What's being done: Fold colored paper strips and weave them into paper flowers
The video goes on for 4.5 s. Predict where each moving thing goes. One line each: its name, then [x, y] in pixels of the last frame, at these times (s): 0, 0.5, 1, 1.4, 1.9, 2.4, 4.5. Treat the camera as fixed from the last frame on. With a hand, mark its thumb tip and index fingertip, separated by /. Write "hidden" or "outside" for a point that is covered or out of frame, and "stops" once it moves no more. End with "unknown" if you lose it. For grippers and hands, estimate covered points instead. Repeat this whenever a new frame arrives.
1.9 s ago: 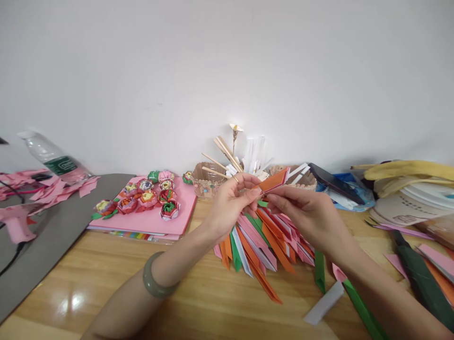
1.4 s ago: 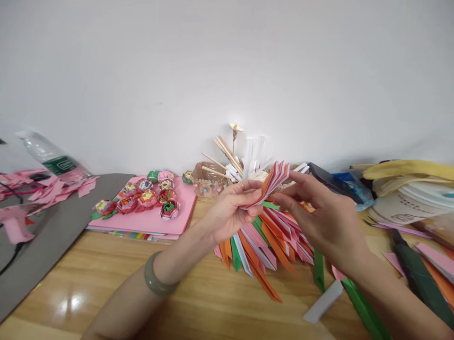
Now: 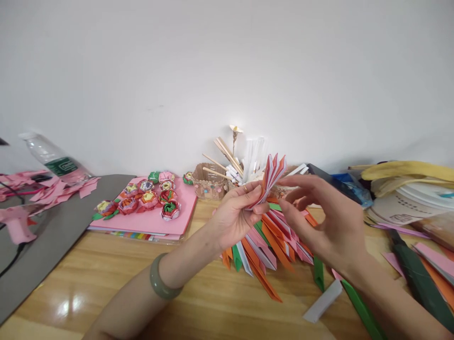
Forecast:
bundle of folded orange, pink and white paper strips: [266, 192] [266, 196] [269, 197] [275, 200] [272, 201] [274, 199] [227, 281]
left hand: [265, 190]/[268, 188] [264, 194]/[270, 190] [266, 197]/[270, 190] [270, 200]/[274, 194] [267, 201]/[274, 194] [263, 192]/[274, 192] [149, 234]/[155, 230]
right hand: [281, 200]/[278, 190] [280, 205]/[268, 194] [275, 199]/[273, 198] [284, 198]/[283, 212] [284, 212]/[274, 203] [283, 199]/[277, 202] [194, 256]/[202, 263]

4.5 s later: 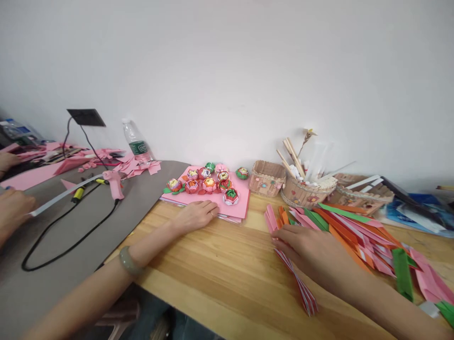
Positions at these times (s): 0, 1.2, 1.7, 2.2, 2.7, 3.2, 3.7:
stack of colored paper with pink top sheet: [209, 195] [209, 189] stops
left hand: [215, 215]/[217, 214] [202, 201]/[209, 197] [203, 209]/[211, 199] [204, 199]/[207, 197] [204, 208]/[206, 194] [204, 197]/[204, 193] [203, 197]/[205, 191]

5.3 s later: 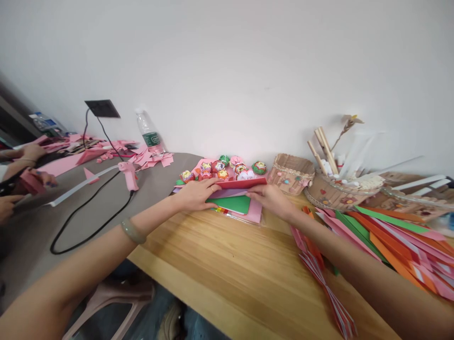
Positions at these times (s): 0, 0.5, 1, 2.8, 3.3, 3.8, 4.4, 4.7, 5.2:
bundle of folded orange, pink and white paper strips: [326, 290] [326, 290] [326, 290] [326, 290] [326, 290] [326, 290] [362, 265] [379, 259] [382, 269]
left hand: [216, 205]/[220, 189] [216, 197]/[221, 190] [214, 193]/[223, 189] unknown
right hand: [245, 194]/[243, 190] [263, 197]/[260, 196] unknown

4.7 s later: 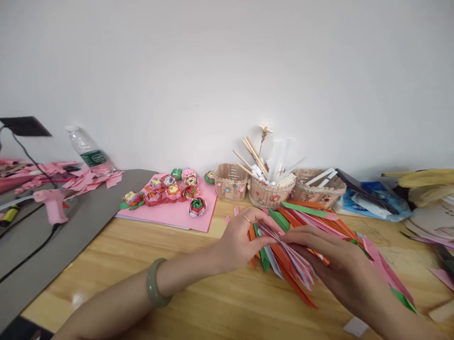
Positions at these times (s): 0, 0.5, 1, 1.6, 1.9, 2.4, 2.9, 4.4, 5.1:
bundle of folded orange, pink and white paper strips: [282, 246] [285, 253] [284, 263] [283, 262] [284, 249] [282, 257] [284, 250] [271, 268] [294, 275]
left hand: [280, 243]/[273, 228] [300, 269]/[293, 256] [293, 265]/[286, 264] [288, 260]/[284, 256] [271, 240]/[279, 235] [297, 264]/[281, 264] [271, 236]/[278, 230] [285, 244]/[270, 279] [286, 272]/[272, 274]
right hand: [295, 247]/[280, 244] [306, 256]/[295, 247] [330, 289]/[288, 265] [285, 254]/[290, 271] [287, 246]/[291, 262] [295, 262]/[284, 261] [289, 249]/[288, 261] [306, 277]/[284, 271] [287, 262]/[292, 274]

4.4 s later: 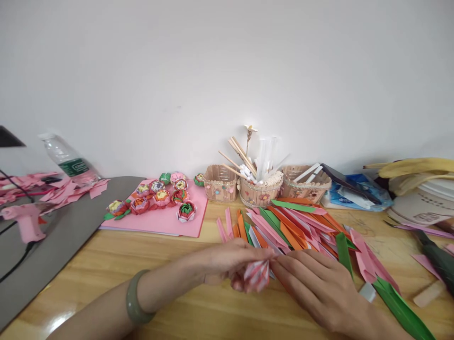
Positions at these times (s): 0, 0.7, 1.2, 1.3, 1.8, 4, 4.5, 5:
bundle of folded orange, pink and white paper strips: [261, 269] [284, 275] [270, 253] [270, 253] [276, 266] [284, 276] [293, 304] [296, 322]
left hand: [273, 244]/[260, 281] [275, 273]/[262, 275] [284, 262]/[275, 261] [287, 274]/[273, 258] [266, 255]/[271, 254] [293, 288]/[301, 271] [294, 319]/[295, 279] outside/[299, 291]
right hand: [293, 276]/[273, 272] [274, 262]/[282, 274] [283, 257]/[276, 257] [283, 255]/[277, 257] [269, 257]/[276, 270] outside outside outside

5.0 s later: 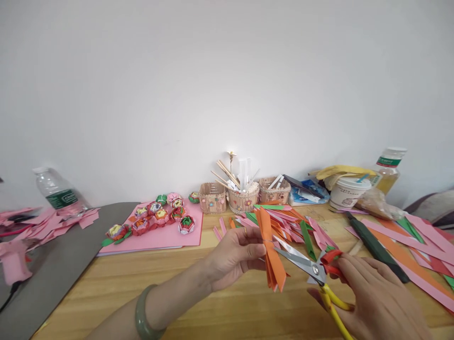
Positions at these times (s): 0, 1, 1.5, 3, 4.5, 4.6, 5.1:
bundle of folded orange, pink and white paper strips: [270, 248] [274, 256] [275, 257] [268, 249] [254, 238] stops
scissors with red and yellow handles: [321, 274] [311, 271] [309, 271] [339, 240] [315, 223] stops
left hand: [268, 249]/[271, 238] [274, 258]/[274, 249] [275, 258]/[275, 248] [280, 257]/[267, 238] [263, 242]/[257, 227] [262, 242]/[252, 217] [259, 239]/[247, 207]
right hand: [314, 281]/[332, 280] [315, 274]/[328, 280] [298, 279]/[320, 277] [336, 239]/[334, 222] [259, 236]/[254, 233] [260, 235]/[256, 236] [265, 237]/[258, 238]

